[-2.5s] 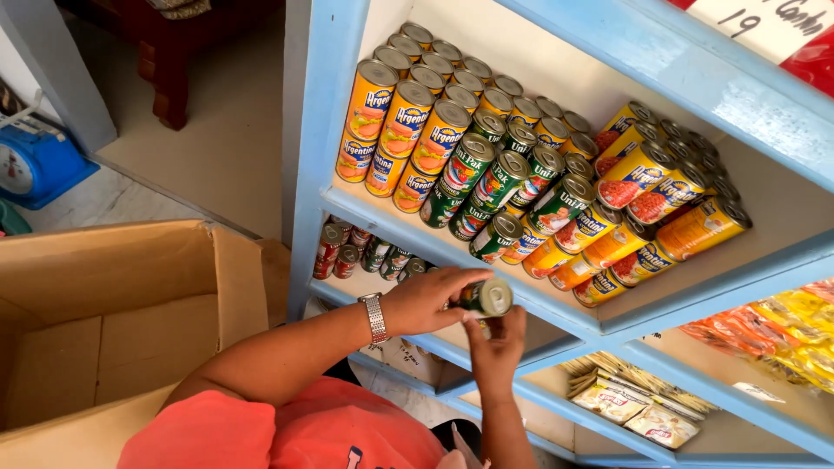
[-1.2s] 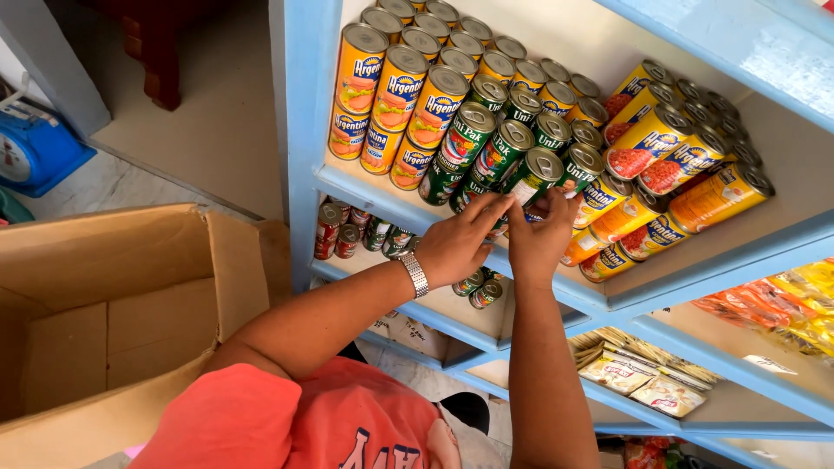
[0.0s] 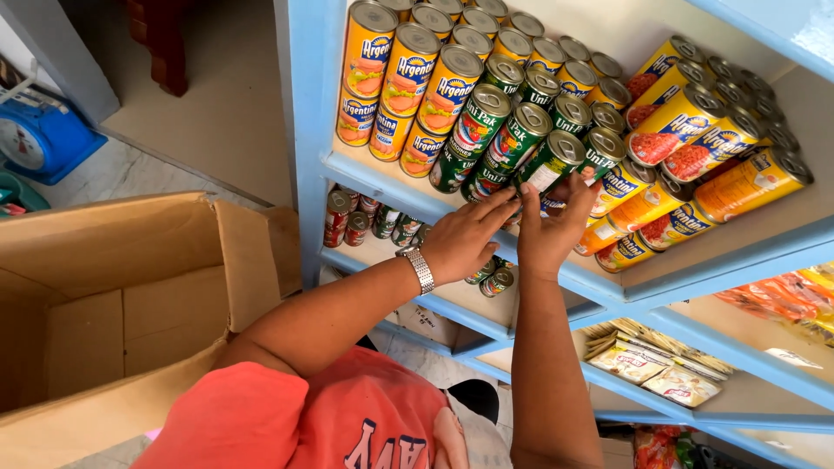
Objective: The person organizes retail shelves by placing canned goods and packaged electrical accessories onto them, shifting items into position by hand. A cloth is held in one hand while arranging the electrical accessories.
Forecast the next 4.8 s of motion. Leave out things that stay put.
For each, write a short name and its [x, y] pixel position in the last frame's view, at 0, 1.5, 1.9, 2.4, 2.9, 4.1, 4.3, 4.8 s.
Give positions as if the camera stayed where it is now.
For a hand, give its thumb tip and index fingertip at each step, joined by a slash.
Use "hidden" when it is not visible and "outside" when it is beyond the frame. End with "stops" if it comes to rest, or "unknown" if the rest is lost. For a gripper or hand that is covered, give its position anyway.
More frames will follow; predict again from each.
open empty cardboard box: [130, 319] [130, 319] [130, 319] [130, 319] [28, 352] outside outside outside
left hand: [493, 249]/[516, 200] [474, 268]/[496, 250] [453, 281]/[472, 273] [389, 318]/[403, 310] [195, 378]/[207, 335] outside outside outside
right hand: [524, 187]/[572, 170] [544, 194]/[578, 176] [541, 198]/[575, 180] [544, 241]/[556, 229] [530, 253]/[539, 242] [513, 262]/[532, 249] [515, 264]/[534, 250] unknown

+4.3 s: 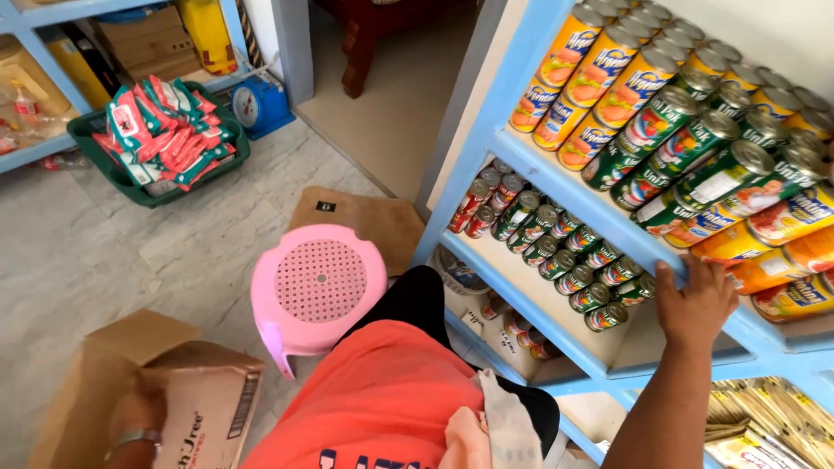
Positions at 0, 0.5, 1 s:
open empty cardboard box: [150, 397] [180, 466] [185, 463]
left hand: [160, 374]/[151, 383] [260, 454]/[266, 435] [279, 349]/[273, 344]

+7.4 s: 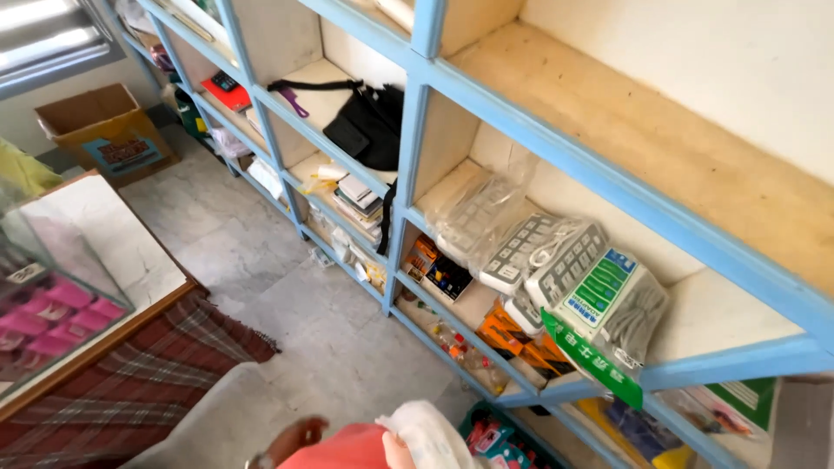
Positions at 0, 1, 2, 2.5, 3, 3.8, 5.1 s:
clear empty plastic bag: [482, 202] [482, 202] [533, 178] [413, 209] [304, 237] [330, 124] [356, 40]
left hand: [325, 441]/[330, 430] [409, 310]/[423, 304] [371, 311]/[379, 303] [364, 289]/[371, 274] [340, 277]/[345, 257] [340, 182]/[347, 187] [327, 155]/[324, 146]

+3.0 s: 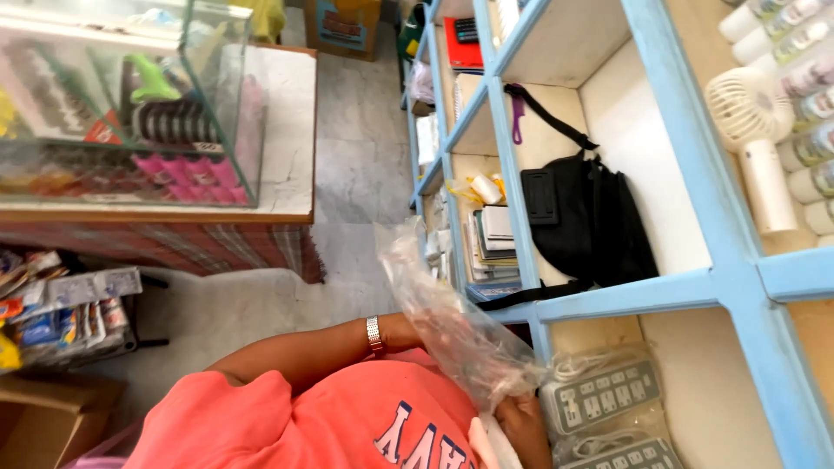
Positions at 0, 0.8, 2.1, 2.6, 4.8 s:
clear empty plastic bag: [450, 319] [542, 200] [614, 165] stops
grey power strip in clear wrap: [602, 393] [602, 393] [602, 393] [638, 443] [706, 447]
left hand: [446, 340]/[462, 319] [500, 219]/[503, 226] [510, 197]/[513, 182] [487, 234]/[492, 225] [594, 402]/[639, 364]
right hand: [496, 447]/[503, 415] outside outside [556, 460]/[551, 450] outside/[546, 465]

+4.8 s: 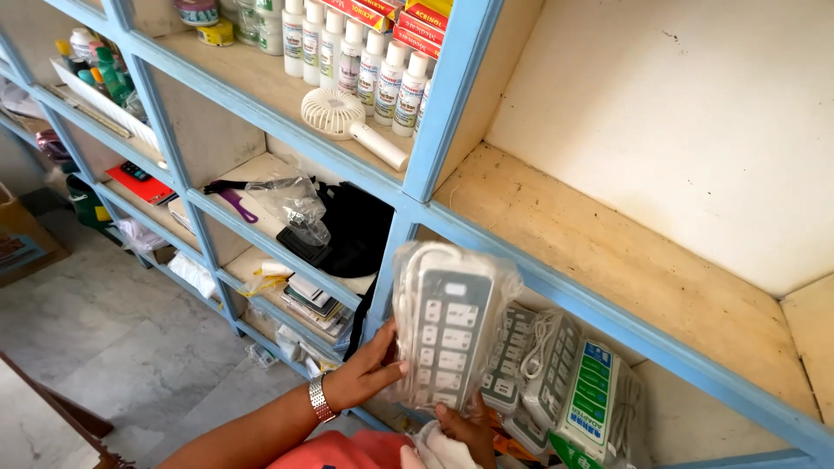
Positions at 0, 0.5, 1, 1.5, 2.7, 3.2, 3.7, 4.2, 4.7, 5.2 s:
grey power strip in clear wrap: [447, 332] [458, 237] [546, 140] [548, 79] [533, 84] [530, 88] [527, 94] [526, 122] [527, 168] [527, 168]
left hand: [407, 365]/[413, 311] [418, 268]/[416, 217] [480, 182]/[470, 121] [501, 149]/[489, 86] [475, 166]/[488, 116] [474, 173]/[492, 121] [479, 177]/[492, 124] [493, 175]/[524, 145] [513, 187]/[521, 187] [507, 191]/[514, 191]
right hand: [444, 459]/[456, 426] [480, 312]/[484, 270] [527, 204]/[527, 176] [524, 127]/[534, 109] [514, 131]/[531, 121] [514, 138]/[523, 148] [512, 152]/[509, 156] [584, 202]/[606, 172] outside/[662, 458] outside

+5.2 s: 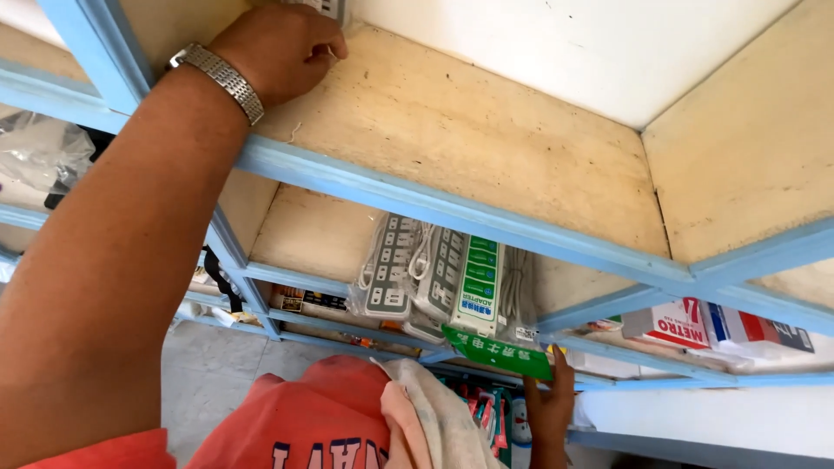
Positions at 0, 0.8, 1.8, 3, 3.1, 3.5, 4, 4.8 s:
power strip in green-labelled package: [493, 300] [483, 314] [477, 318] [465, 322] [466, 319] [471, 321] [556, 328] [621, 67]
left hand: [324, 56]/[335, 54] [267, 32]/[263, 35] [254, 40]/[262, 34] [281, 57]/[280, 45] [283, 57]/[284, 43] [292, 63]/[296, 48] [299, 64]/[305, 51] [324, 29]/[328, 19]
right hand: [529, 370]/[556, 346] [505, 369]/[530, 339] [502, 363]/[526, 331] [498, 368]/[509, 329] [507, 362]/[510, 316] [488, 330]/[488, 314] [596, 346]/[598, 321] [716, 67]/[680, 25]

